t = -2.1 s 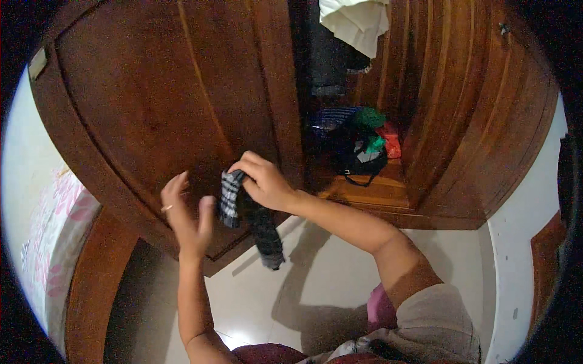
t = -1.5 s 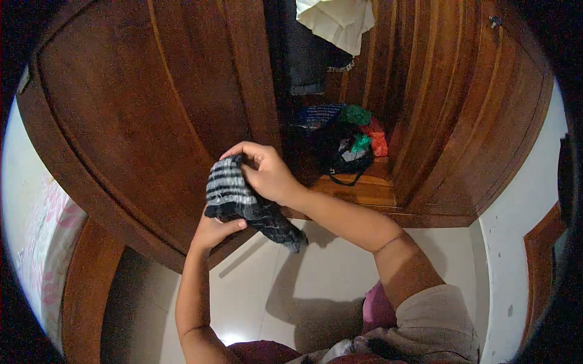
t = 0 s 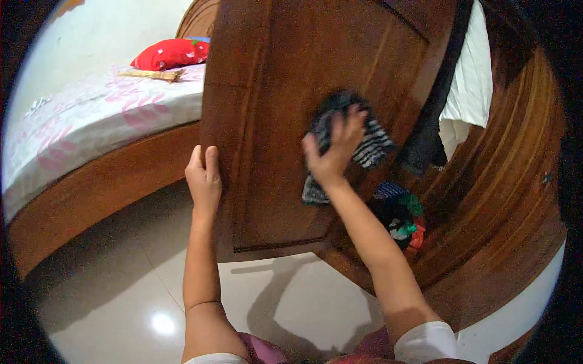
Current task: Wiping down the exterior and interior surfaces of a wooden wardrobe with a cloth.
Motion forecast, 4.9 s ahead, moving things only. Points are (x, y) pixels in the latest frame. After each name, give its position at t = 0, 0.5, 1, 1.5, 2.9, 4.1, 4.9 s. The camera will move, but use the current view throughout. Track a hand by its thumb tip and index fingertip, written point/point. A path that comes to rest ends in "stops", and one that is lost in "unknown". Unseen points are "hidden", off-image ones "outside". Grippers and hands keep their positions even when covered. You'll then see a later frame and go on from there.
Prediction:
black and grey striped cloth: (344, 136) (272, 98) (345, 64) (394, 137) (243, 229) (339, 203) (320, 247)
left hand: (211, 146)/(210, 152) (213, 150)/(211, 161) (235, 162)/(215, 156) (236, 159)/(218, 153) (198, 154)/(205, 166) (173, 154)/(177, 155) (203, 166)/(183, 162)
right hand: (308, 142)/(331, 118) (237, 105)/(250, 63) (314, 57)/(334, 22) (400, 122)/(422, 120) (239, 246)/(229, 232) (313, 216)/(327, 200) (327, 258)/(317, 244)

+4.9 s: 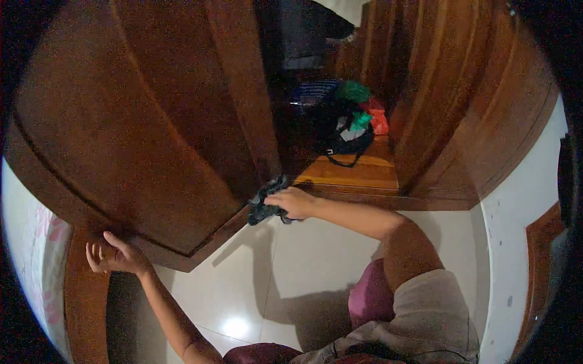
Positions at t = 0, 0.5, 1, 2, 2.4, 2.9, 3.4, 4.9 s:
black and grey striped cloth: (269, 202) (377, 173) (368, 165) (371, 167) (372, 168) (370, 177) (364, 163) (359, 186)
left hand: (103, 230)/(89, 241) (299, 196)/(303, 188) (337, 199)/(341, 194) (359, 184)/(359, 174) (365, 191)/(363, 179) (345, 169)/(344, 153) (340, 160)/(343, 143) (366, 175)/(363, 164)
right hand: (284, 208)/(264, 201) (364, 172)/(376, 157) (356, 163)/(365, 154) (358, 181)/(359, 167) (366, 178)/(370, 165) (370, 188)/(364, 174) (358, 167)/(357, 150) (375, 178)/(372, 172)

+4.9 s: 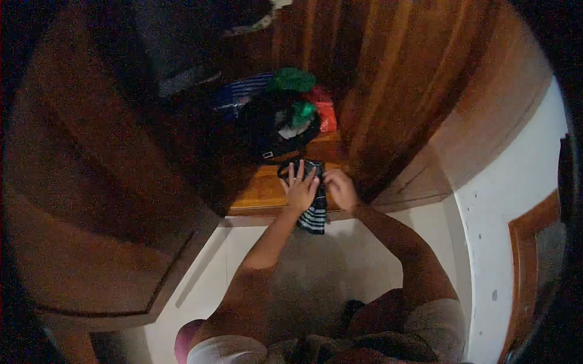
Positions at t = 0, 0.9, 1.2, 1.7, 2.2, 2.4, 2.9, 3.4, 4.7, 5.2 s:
black and grey striped cloth: (312, 195) (255, 197) (292, 194) (317, 193) (336, 184) (327, 198) (249, 205) (244, 201) (332, 218) (247, 216)
left hand: (318, 182)/(314, 169) (257, 186)/(245, 174) (306, 199)/(292, 182) (331, 193)/(327, 175) (345, 187)/(345, 165) (337, 197)/(338, 182) (258, 201)/(248, 184) (251, 192)/(240, 176) (342, 222)/(355, 213) (253, 231)/(250, 215)
right hand: (330, 186)/(325, 180) (323, 188)/(324, 170) (322, 188)/(324, 170) (336, 187)/(336, 169) (343, 200)/(342, 184) (337, 181)/(337, 168) (302, 186)/(299, 177) (323, 199)/(317, 182) (342, 169)/(330, 166) (328, 157)/(319, 153)

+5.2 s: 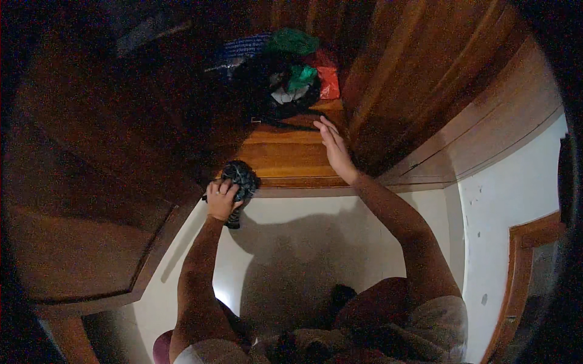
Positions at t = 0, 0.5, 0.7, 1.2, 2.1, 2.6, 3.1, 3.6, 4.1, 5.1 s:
black and grey striped cloth: (236, 187) (331, 194) (293, 181) (319, 170) (420, 53) (451, 21) hidden (447, 65) hidden hidden
left hand: (242, 203)/(239, 185) (340, 195)/(340, 180) (280, 172)/(277, 160) (334, 160)/(327, 139) (425, 55)/(404, 9) (460, 51)/outside unknown
right hand: (323, 128)/(315, 122) (345, 132)/(339, 126) (337, 132)/(334, 128) (341, 149)/(341, 134) (451, 115)/(479, 95) (464, 98)/(492, 73) (462, 85)/(506, 83) (469, 85)/(506, 85) (492, 80)/(506, 79) unknown

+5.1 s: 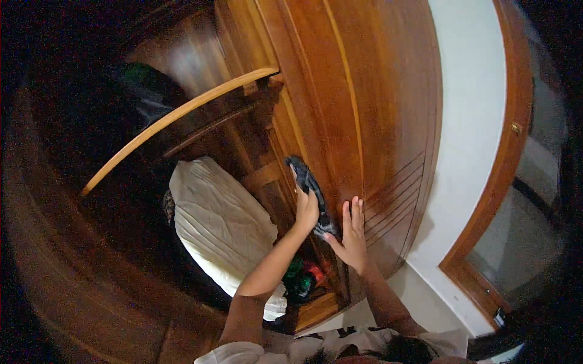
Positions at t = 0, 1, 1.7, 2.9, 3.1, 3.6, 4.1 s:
black and grey striped cloth: (309, 191) (290, 139) (277, 131) (319, 248) (328, 223) (299, 142) (308, 233)
left hand: (312, 190)/(297, 173) (292, 127)/(274, 116) (285, 127)/(260, 114) (326, 246)/(310, 235) (343, 229)/(323, 209) (308, 150)/(281, 126) (316, 228)/(316, 219)
right hand: (328, 233)/(348, 202) (326, 242)/(346, 205) (328, 249)/(342, 207) (329, 233)/(347, 207) (341, 234)/(359, 208) (334, 240)/(350, 214) (328, 244)/(343, 217)

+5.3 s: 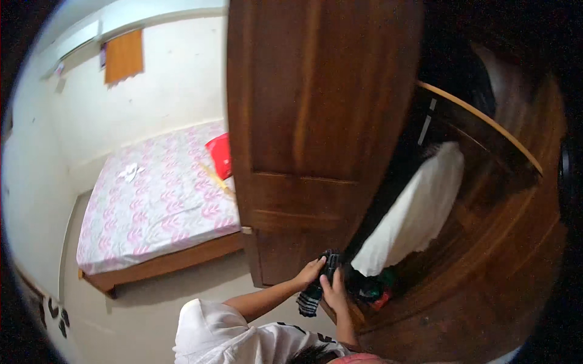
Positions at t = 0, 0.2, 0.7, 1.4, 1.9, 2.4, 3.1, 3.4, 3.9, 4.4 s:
black and grey striped cloth: (320, 280) (282, 278) (245, 268) (242, 223) (273, 226) (277, 257) (304, 252) (337, 194) (324, 179) (330, 125)
left hand: (325, 257)/(329, 264) (285, 256)/(292, 259) (244, 261)/(247, 248) (238, 226)/(243, 212) (242, 149)/(227, 136) (239, 158)/(240, 156) (251, 163)/(242, 163) (244, 159)/(244, 158) (238, 158)/(246, 162) (232, 162)/(241, 163)
right hand: (321, 276)/(336, 264) (277, 281)/(289, 268) (245, 269)/(248, 267) (245, 236)/(246, 221) (278, 218)/(275, 217) (285, 247)/(285, 246) (312, 238)/(318, 235) (348, 182)/(359, 180) (335, 167)/(340, 159) (345, 112)/(359, 102)

